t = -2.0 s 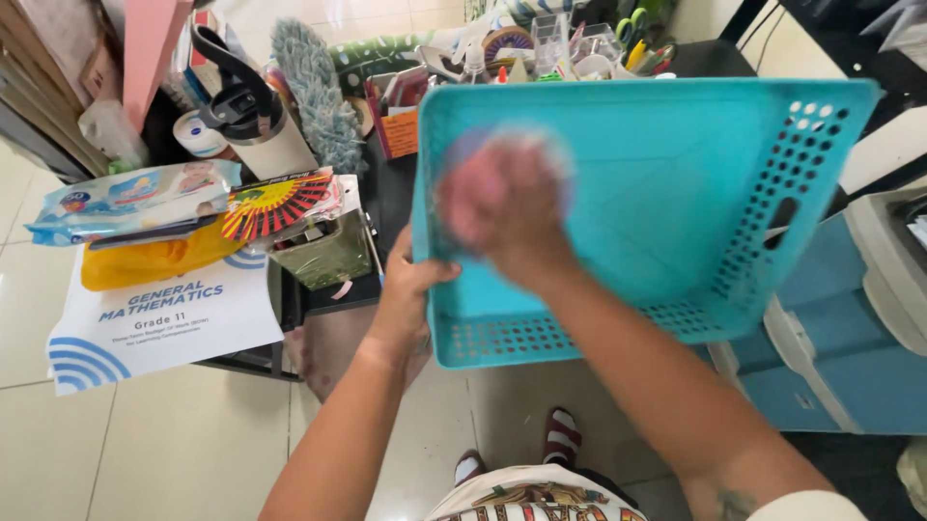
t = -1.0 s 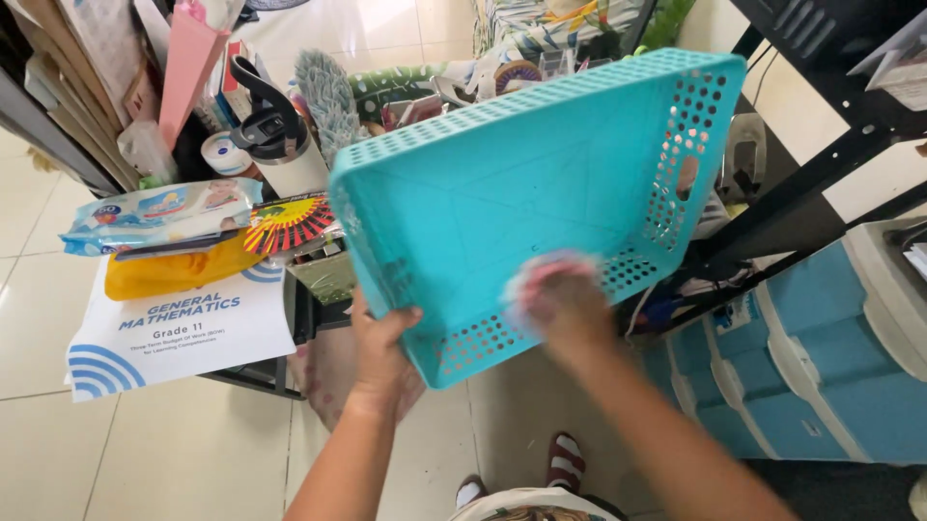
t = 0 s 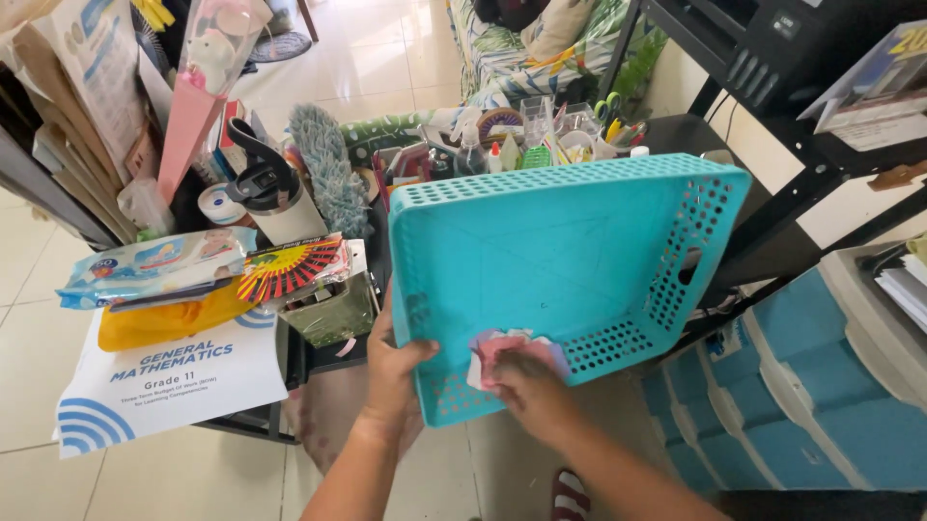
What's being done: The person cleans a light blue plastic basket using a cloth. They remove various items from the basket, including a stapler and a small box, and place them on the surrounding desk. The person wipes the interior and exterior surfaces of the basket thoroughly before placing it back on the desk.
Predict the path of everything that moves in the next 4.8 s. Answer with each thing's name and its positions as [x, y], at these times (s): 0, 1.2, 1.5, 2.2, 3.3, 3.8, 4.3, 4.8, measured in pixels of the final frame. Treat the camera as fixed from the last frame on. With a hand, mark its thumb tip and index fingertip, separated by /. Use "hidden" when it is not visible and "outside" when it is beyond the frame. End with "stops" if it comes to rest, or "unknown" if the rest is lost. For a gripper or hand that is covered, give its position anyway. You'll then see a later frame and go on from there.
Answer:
light blue plastic basket: [558, 282] [531, 294] [547, 257] [633, 324] [599, 269] [534, 228] [401, 240] [534, 401]
pink and purple cloth: [514, 359] [616, 330] [491, 387] hidden [527, 357] [566, 285] [624, 318] hidden
left hand: [426, 345]/[412, 285] [415, 356]/[394, 278] [439, 335]/[417, 279] [439, 313]/[393, 264] [414, 356]/[449, 339] [360, 328]/[395, 295] [177, 401]/[201, 338] [311, 471]/[317, 445]
right hand: [506, 381]/[502, 367] [616, 336]/[604, 329] [505, 408]/[485, 393] unknown

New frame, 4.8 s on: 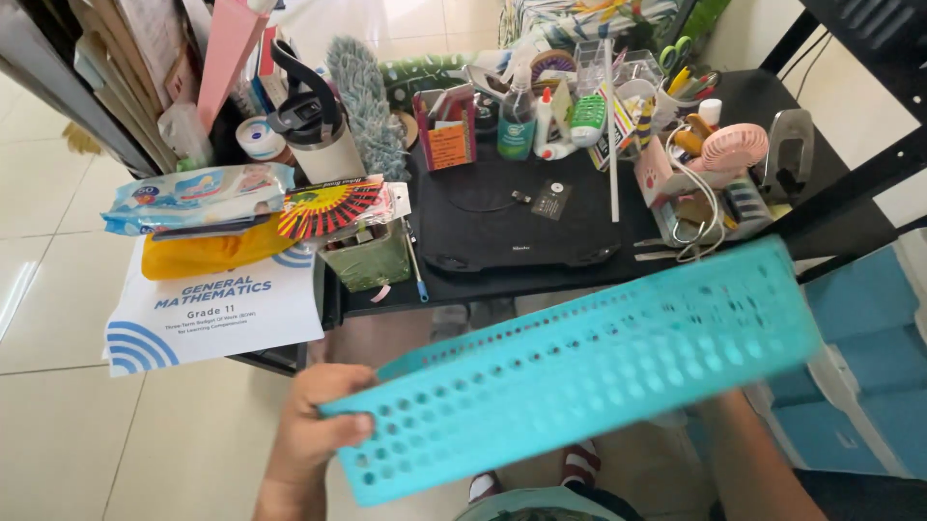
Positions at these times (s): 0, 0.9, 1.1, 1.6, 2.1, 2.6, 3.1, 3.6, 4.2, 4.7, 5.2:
light blue plastic basket: [572, 369] [560, 338] [557, 238] [686, 256] [673, 225] [572, 312] [529, 356] [535, 345] [527, 339] [527, 337] [537, 324]
pink and purple cloth: hidden hidden hidden hidden hidden [760, 391] [724, 408] [689, 425] [685, 410] [695, 404] [705, 397]
left hand: [351, 418]/[355, 394] [466, 434]/[438, 420] [407, 338]/[366, 259] [446, 363]/[455, 299] [463, 351]/[463, 324] [428, 394]/[429, 363] [390, 431]/[386, 398] [475, 292]/[469, 261] [514, 205]/[511, 203] [513, 210]/[509, 208] [533, 187]/[516, 176]
right hand: [668, 329]/[664, 315] [725, 340]/[708, 327] [742, 290]/[736, 267] outside/[923, 233] [861, 283]/[798, 281] [795, 357]/[740, 359] [678, 427]/[668, 398] [686, 382]/[666, 360] [678, 367]/[655, 343] [683, 369]/[660, 349] [693, 349]/[670, 334]

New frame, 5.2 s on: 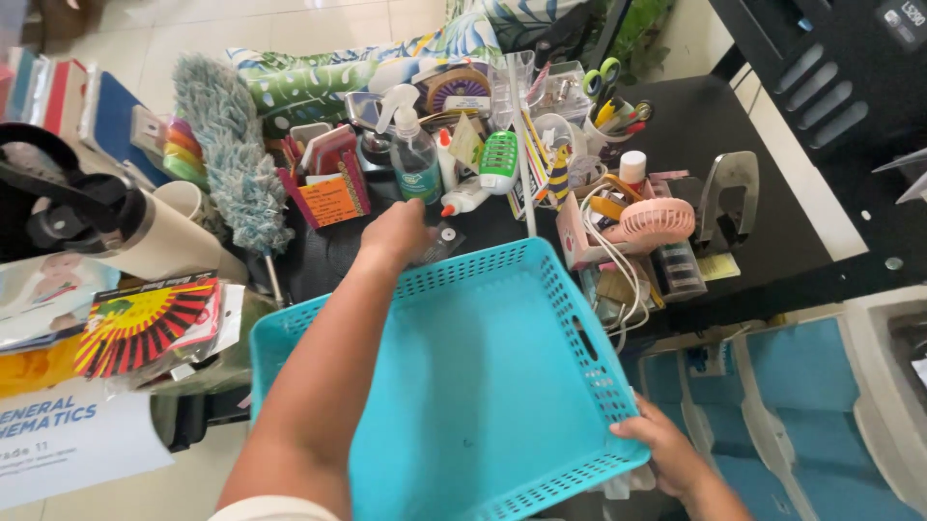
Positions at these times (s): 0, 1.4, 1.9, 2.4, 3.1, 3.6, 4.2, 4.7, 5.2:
light blue plastic basket: [452, 391] [411, 313] [412, 325] [403, 327] [400, 332] [381, 326] stops
pink and purple cloth: [630, 482] [601, 335] [508, 297] [434, 271] [319, 309] [427, 404] [626, 453] [610, 447] [488, 447]
left hand: [437, 234]/[420, 218] [428, 394]/[406, 344] [428, 453]/[409, 410] [417, 454]/[392, 454] [380, 462]/[378, 462] [375, 457]/[384, 442] [458, 410]/[467, 386] [580, 454]/[561, 408] [430, 420]/[428, 399]
right hand: [619, 426]/[599, 397] [606, 361]/[607, 328] [542, 291]/[520, 260] [404, 298]/[421, 248] [318, 329]/[291, 313] [394, 417]/[388, 415] [640, 447]/[631, 438] [619, 412]/[603, 403] [535, 351]/[454, 385]

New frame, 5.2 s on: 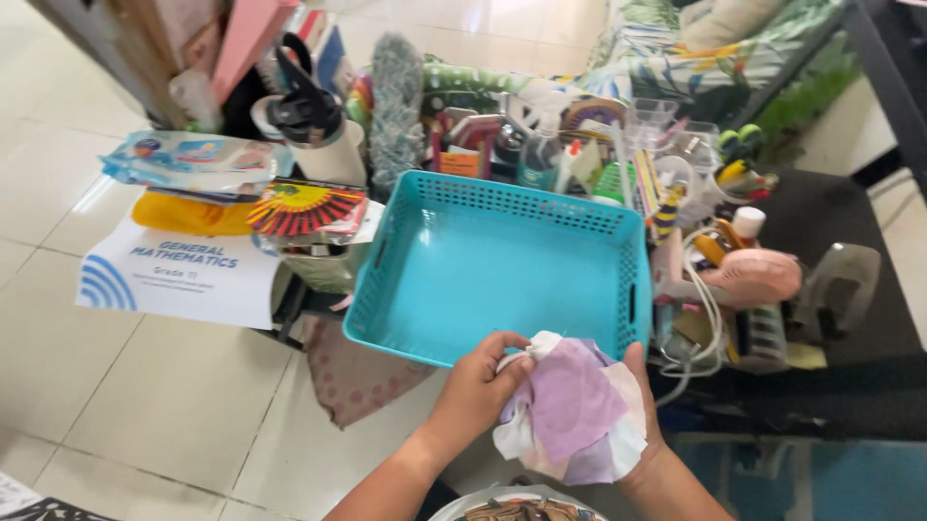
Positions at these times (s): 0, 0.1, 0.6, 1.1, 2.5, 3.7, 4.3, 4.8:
pink and purple cloth: [572, 408] [539, 398] [469, 341] [450, 332] [444, 329] [416, 274] [399, 273] [401, 245]
green square stationery holder: [324, 263] [324, 263] [324, 263] [324, 263] [324, 263] [319, 250] [330, 238] [319, 235]
red and yellow hairpin packet: [310, 211] [310, 211] [310, 211] [320, 223] [250, 237] [225, 273] stops
left hand: [531, 366]/[531, 351] [488, 353]/[487, 336] [325, 279]/[321, 229] [324, 261]/[332, 221] [213, 261]/[227, 249] [329, 294]/[299, 227] [320, 287]/[297, 216] [293, 297]/[283, 206]
right hand: [637, 342]/[554, 349] [607, 333]/[526, 340] [519, 302]/[472, 291] [488, 298]/[464, 290] [480, 290]/[455, 287] [431, 252]/[427, 253] [385, 248]/[392, 241] [384, 226]/[385, 221]

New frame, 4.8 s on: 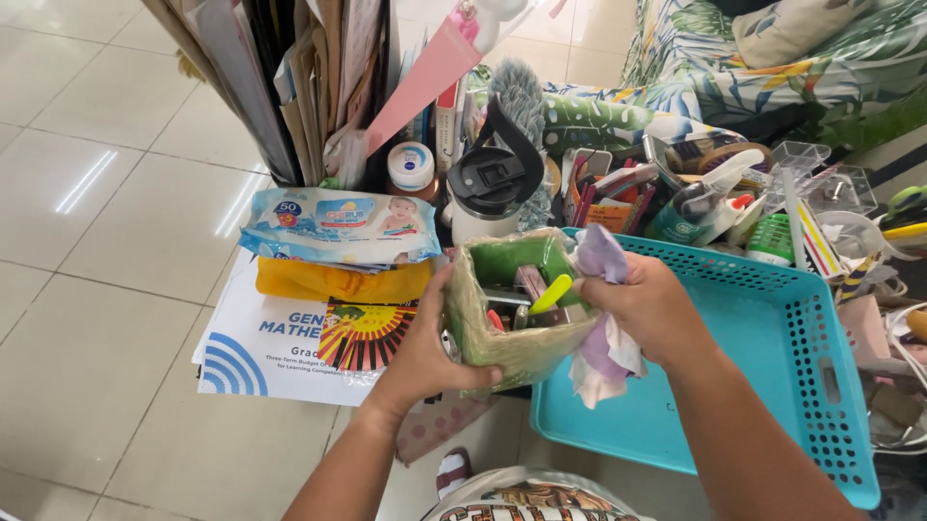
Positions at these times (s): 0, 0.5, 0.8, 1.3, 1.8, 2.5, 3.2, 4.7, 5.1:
pink and purple cloth: [603, 311] [554, 364] [577, 350] [718, 275] [625, 269] [689, 284] [758, 238] [677, 295] [660, 280]
green square stationery holder: [521, 304] [551, 280] [592, 272] [695, 354] [605, 374] [633, 305] [664, 326] [631, 282] [613, 267]
left hand: [498, 379]/[455, 263] [529, 352]/[466, 252] [544, 369]/[479, 251] [562, 434]/[532, 283] [530, 448]/[531, 293] [592, 381]/[533, 279] [533, 322]/[563, 307] [576, 323]/[550, 323] [548, 364]/[541, 325]
right hand: [582, 289]/[574, 281] [527, 431]/[512, 385] [585, 357]/[595, 308] [698, 262]/[647, 229] [611, 272]/[574, 271] [671, 309]/[655, 276] [726, 271]/[771, 226] [663, 286]/[658, 263] [654, 256]/[648, 249]

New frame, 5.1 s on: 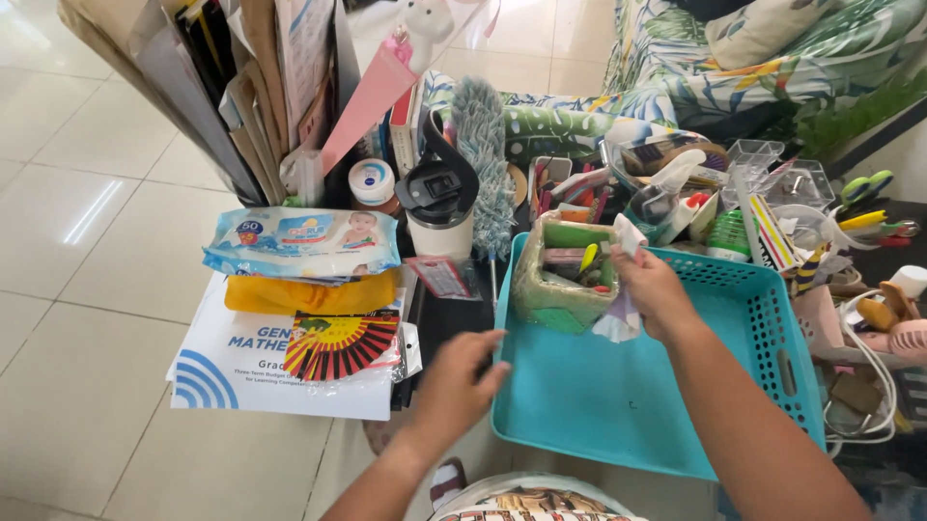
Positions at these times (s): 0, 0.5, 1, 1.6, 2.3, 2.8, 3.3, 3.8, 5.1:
pink and purple cloth: [623, 282] [604, 370] [524, 366] [452, 349] [577, 418] [609, 408] [574, 433] [550, 430] [597, 432]
red and yellow hairpin packet: [345, 344] [339, 345] [339, 344] [388, 302] [533, 346] [560, 376] [524, 349] [505, 331] [514, 327]
left hand: [504, 370]/[498, 331] [390, 392]/[377, 321] [380, 356]/[370, 324] [399, 327]/[411, 305] [500, 327]/[514, 318] [558, 413]/[549, 369] [512, 362]/[494, 353] [517, 355]/[496, 357] [511, 378]/[517, 370]
right hand: [615, 259]/[611, 253] [612, 331]/[605, 343] [546, 343]/[531, 335] [460, 395]/[430, 351] [596, 385]/[581, 347] [597, 355]/[589, 345] [544, 388]/[544, 356] [501, 397]/[501, 361] [585, 366]/[608, 372]

